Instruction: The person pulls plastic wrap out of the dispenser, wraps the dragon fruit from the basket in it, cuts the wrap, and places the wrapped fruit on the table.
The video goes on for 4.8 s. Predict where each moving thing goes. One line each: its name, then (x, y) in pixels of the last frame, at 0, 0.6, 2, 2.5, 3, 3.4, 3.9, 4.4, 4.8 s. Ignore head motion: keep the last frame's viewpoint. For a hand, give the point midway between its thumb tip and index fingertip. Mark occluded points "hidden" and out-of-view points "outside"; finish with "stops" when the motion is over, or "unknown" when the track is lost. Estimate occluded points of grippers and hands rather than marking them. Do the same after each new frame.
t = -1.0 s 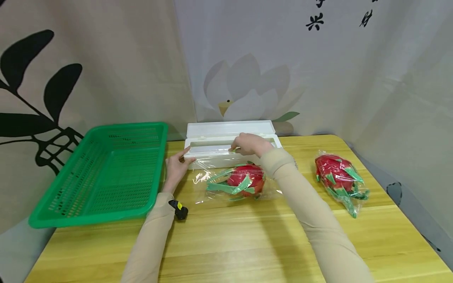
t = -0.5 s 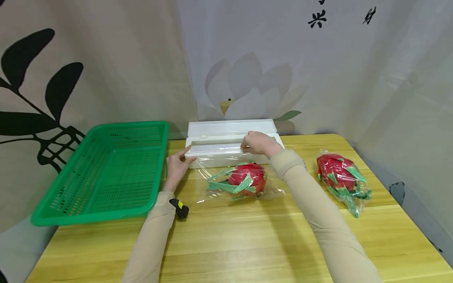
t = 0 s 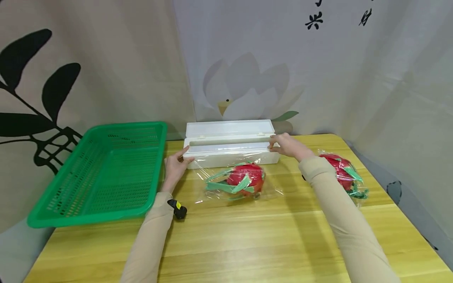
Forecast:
clear plastic wrap sheet: (237, 178) (237, 178) (240, 180) (241, 181) (243, 185) stops
left hand: (187, 151) (188, 151) (217, 179) (224, 190) (223, 184) (221, 184) (219, 184) (218, 185) (219, 189)
right hand: (265, 150) (269, 152) (257, 171) (256, 178) (253, 171) (254, 171) (254, 175) (254, 181) (256, 184)

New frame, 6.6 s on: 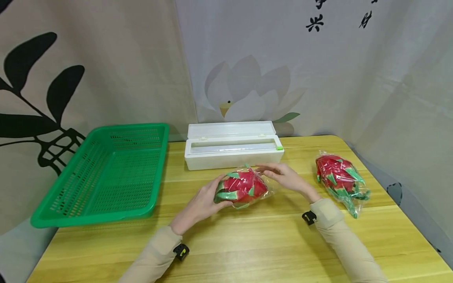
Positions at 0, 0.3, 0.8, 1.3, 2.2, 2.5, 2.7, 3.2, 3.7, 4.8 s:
left hand: (225, 188) (226, 188) (226, 187) (226, 184) (217, 185) (211, 190) (213, 191) (216, 193) (218, 189) (220, 183)
right hand: (255, 169) (262, 179) (257, 177) (243, 187) (248, 177) (248, 176) (247, 176) (244, 179) (244, 178) (251, 180)

